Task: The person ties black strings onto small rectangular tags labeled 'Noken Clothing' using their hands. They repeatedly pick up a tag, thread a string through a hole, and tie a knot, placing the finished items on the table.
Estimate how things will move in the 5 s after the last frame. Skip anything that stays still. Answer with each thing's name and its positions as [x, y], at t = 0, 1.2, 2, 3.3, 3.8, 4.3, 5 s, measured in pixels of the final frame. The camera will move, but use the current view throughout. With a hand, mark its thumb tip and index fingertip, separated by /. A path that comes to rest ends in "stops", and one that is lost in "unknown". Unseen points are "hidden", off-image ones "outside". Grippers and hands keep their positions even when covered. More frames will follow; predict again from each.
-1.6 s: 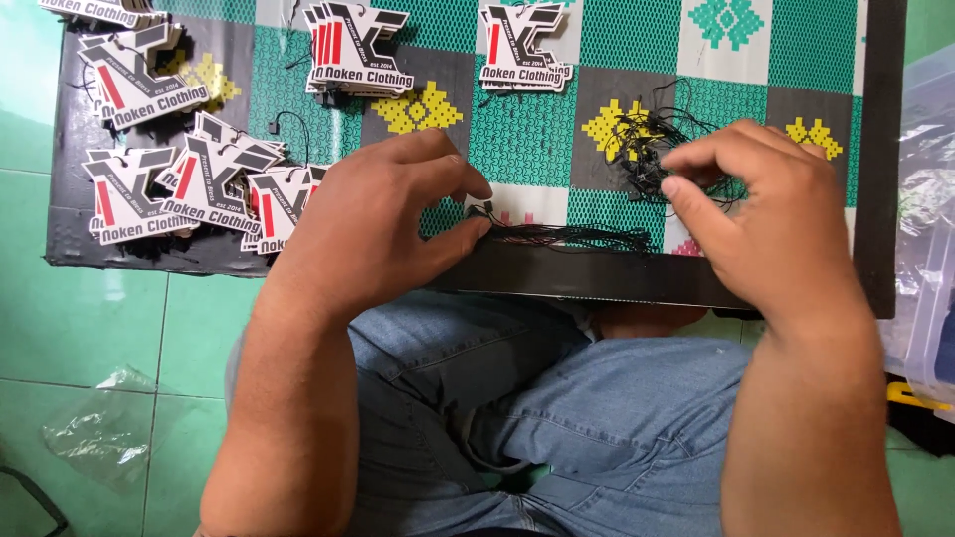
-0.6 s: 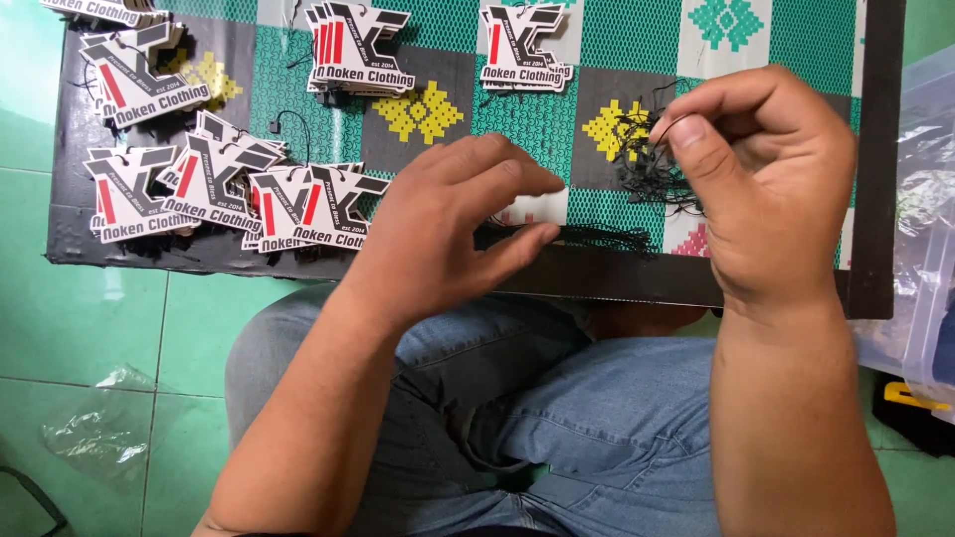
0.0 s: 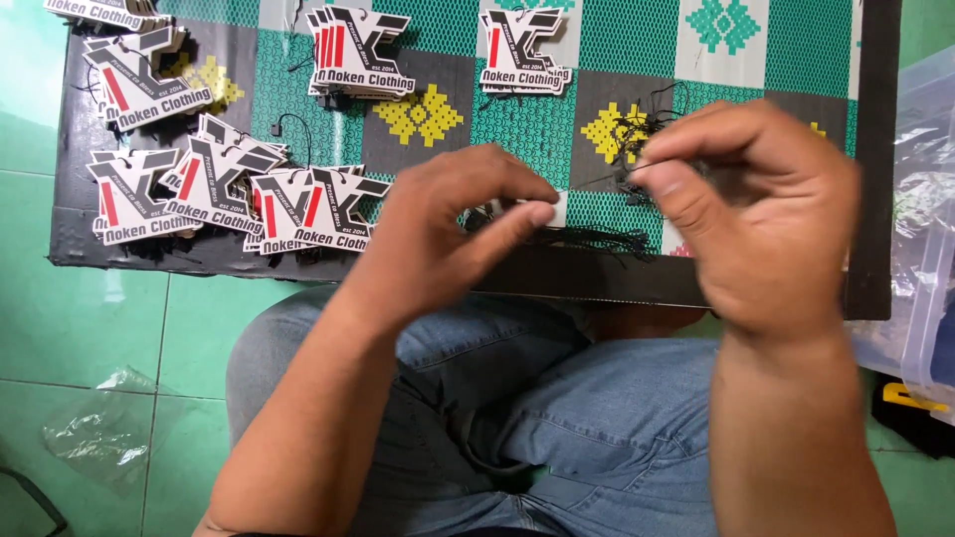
black tag string: hidden hidden [609, 185] [566, 214] [551, 220] hidden hidden
left hand: [558, 219]/[557, 208] [477, 207]/[488, 196] [585, 239]/[581, 152] [520, 199]/[513, 196] [483, 228]/[484, 195] [514, 252]/[508, 222] [487, 248]/[494, 220]
right hand: [639, 166]/[658, 154] [658, 193]/[659, 178] [624, 177]/[632, 177] [619, 236]/[614, 220] [595, 253]/[591, 232] [572, 253]/[586, 256] [593, 250]/[594, 233]

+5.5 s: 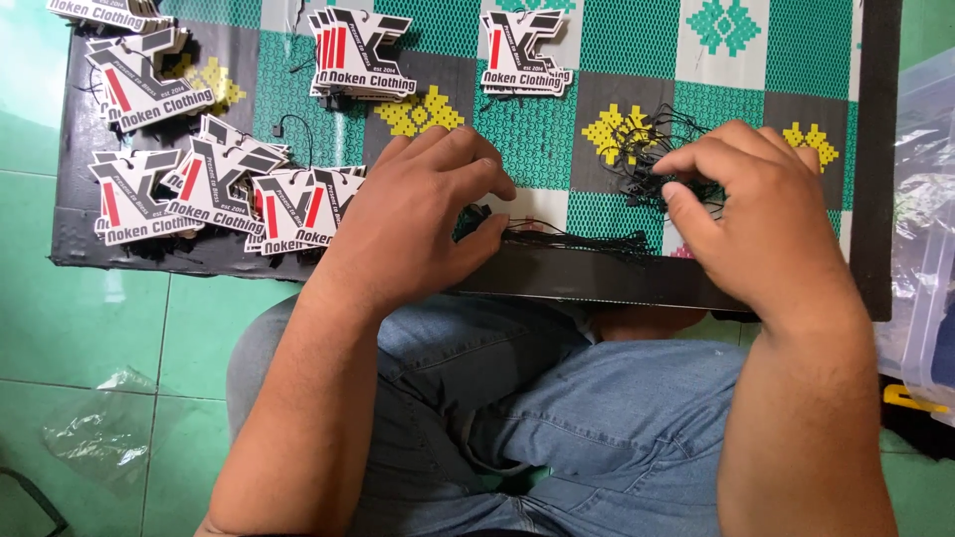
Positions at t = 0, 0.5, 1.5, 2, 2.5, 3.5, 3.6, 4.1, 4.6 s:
black tag string: hidden [615, 174] [620, 177] [580, 180] [551, 203] [559, 218] [556, 219] [534, 215] [549, 198]
left hand: [506, 219]/[508, 198] [514, 223]/[518, 202] [587, 221]/[572, 176] [573, 203]/[564, 195] [516, 205]/[498, 214] [461, 211]/[459, 207] [467, 204]/[467, 203] [500, 223]/[500, 219] [555, 203]/[545, 194]
right hand: [671, 192]/[660, 176] [621, 179]/[628, 186] [628, 149]/[646, 135] [584, 171]/[593, 146] [585, 202]/[590, 201] [614, 220]/[608, 207] [595, 224]/[587, 207] [559, 215]/[566, 214] [572, 195]/[571, 194]

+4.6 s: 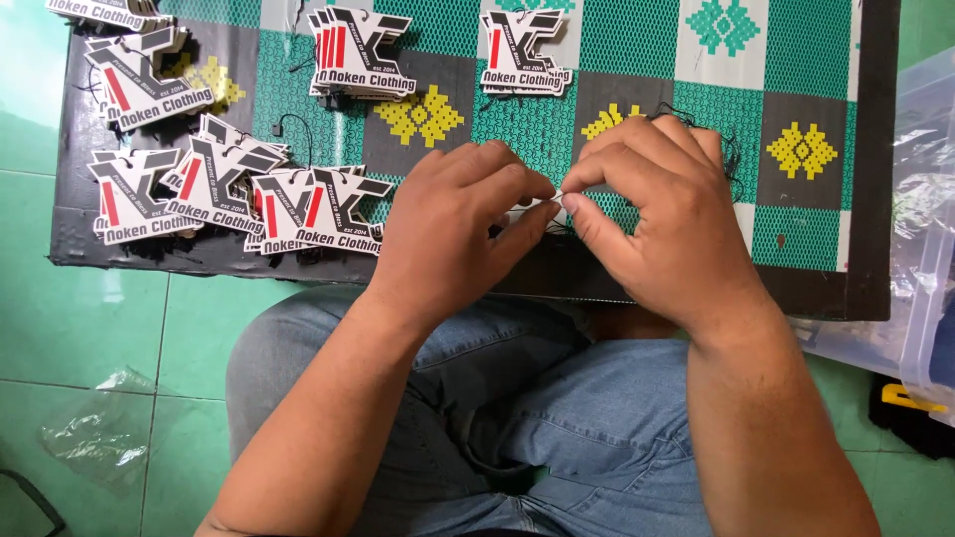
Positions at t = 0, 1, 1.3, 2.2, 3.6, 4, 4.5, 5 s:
black tag string: [549, 198] [548, 220] [548, 220] hidden hidden hidden hidden hidden
left hand: [555, 203]/[545, 194] [469, 216]/[475, 207] [470, 226]/[481, 203] [469, 243]/[478, 227] [499, 220]/[485, 216] [467, 215]/[472, 213] [480, 223]/[473, 224] [480, 244]/[484, 228]
right hand: [572, 196]/[571, 194] [621, 222]/[616, 203] [609, 247]/[607, 231] [609, 253]/[616, 255] stops

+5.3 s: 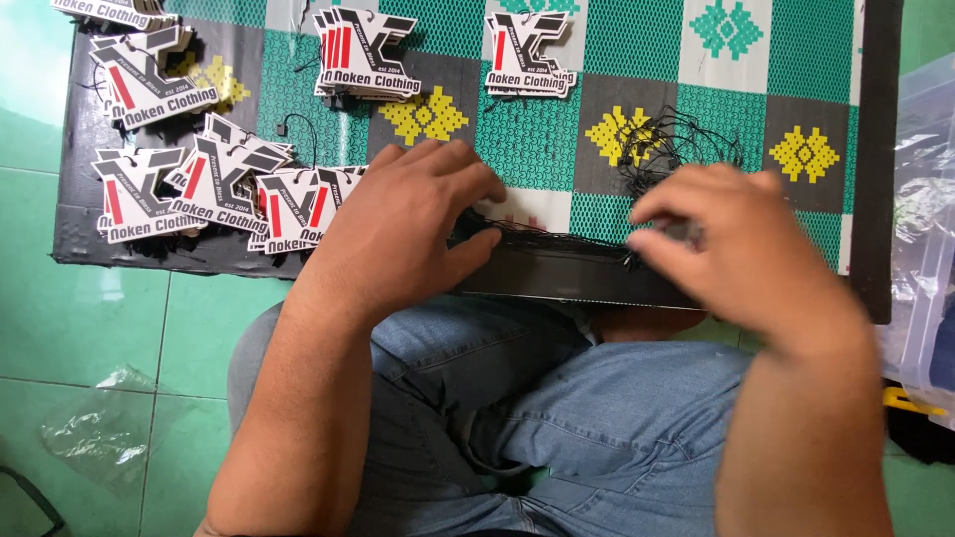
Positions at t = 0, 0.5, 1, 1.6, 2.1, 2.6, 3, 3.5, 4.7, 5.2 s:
black tag string: hidden hidden [671, 223] [687, 213] [719, 179] [712, 216] [600, 241] [586, 244] hidden hidden
left hand: [497, 240]/[494, 204] [512, 214]/[507, 194] [525, 227]/[522, 204] [528, 249]/[528, 240] [545, 233]/[546, 205] [585, 243]/[580, 199] [586, 259]/[583, 244] [573, 255]/[571, 243] [475, 207]/[472, 192] [495, 208]/[490, 199]
right hand: [631, 246]/[630, 229] [658, 240]/[650, 230] [683, 234]/[679, 234] [710, 221]/[705, 223] [766, 154]/[773, 160] [800, 184]/[808, 184] [607, 239]/[621, 231] [586, 243]/[599, 242] [692, 195]/[688, 178] [652, 220]/[658, 190]

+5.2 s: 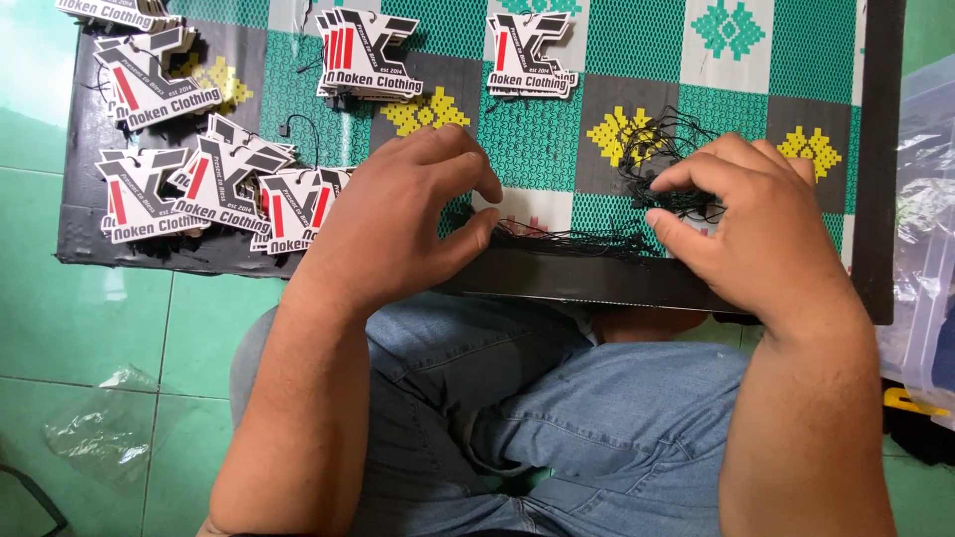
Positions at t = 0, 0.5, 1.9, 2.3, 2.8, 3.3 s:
black tag string: hidden [684, 173] [576, 231] [563, 220] [547, 234] hidden
left hand: [495, 210]/[491, 201] [503, 214]/[501, 205] [564, 255]/[551, 209] [539, 231]/[523, 226] [473, 231]/[464, 233] [471, 207]/[464, 197]
right hand: [652, 222]/[658, 192] [705, 152]/[704, 151] [585, 228]/[594, 224] [590, 226]/[597, 227] [621, 243]/[619, 246] [672, 181]/[673, 172]

